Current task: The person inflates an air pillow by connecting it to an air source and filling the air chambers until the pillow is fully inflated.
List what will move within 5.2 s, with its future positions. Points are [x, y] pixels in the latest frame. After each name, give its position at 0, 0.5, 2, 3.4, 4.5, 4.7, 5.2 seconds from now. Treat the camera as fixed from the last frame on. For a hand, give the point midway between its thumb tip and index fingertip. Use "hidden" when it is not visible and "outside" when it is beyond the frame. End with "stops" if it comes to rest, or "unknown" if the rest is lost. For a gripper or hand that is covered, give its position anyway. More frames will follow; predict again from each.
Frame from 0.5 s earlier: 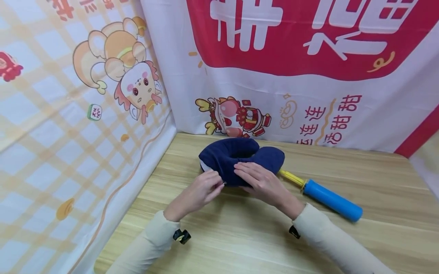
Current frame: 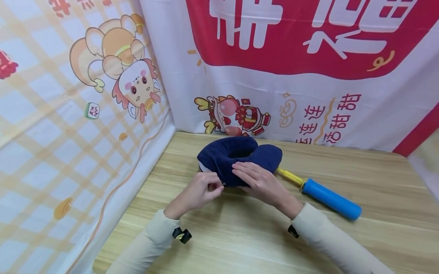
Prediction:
navy U-shaped neck pillow: [239, 160] [239, 161] [237, 165] [240, 168] [240, 170] stops
left hand: [218, 190] [223, 190] [216, 187] [219, 187] [211, 187] [219, 187] [208, 187]
right hand: [233, 180] [226, 182] [235, 182] [226, 184] [235, 182] [224, 184] [226, 182]

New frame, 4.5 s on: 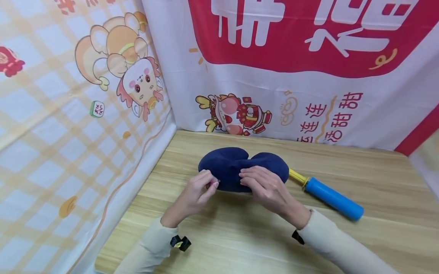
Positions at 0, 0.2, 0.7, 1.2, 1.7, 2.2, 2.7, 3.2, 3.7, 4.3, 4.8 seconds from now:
navy U-shaped neck pillow: [242, 168] [246, 167] [245, 168] [249, 172] [249, 172] [247, 172] [247, 175] [244, 183] [242, 183] [237, 186] [235, 184]
left hand: [213, 185] [221, 185] [210, 185] [211, 187] [202, 191] [204, 191] [207, 203] [202, 198] [201, 177] [189, 169] [197, 204]
right hand: [237, 180] [226, 182] [228, 180] [218, 185] [223, 187] [215, 184] [219, 200] [282, 188] [275, 179] [275, 191] [257, 161]

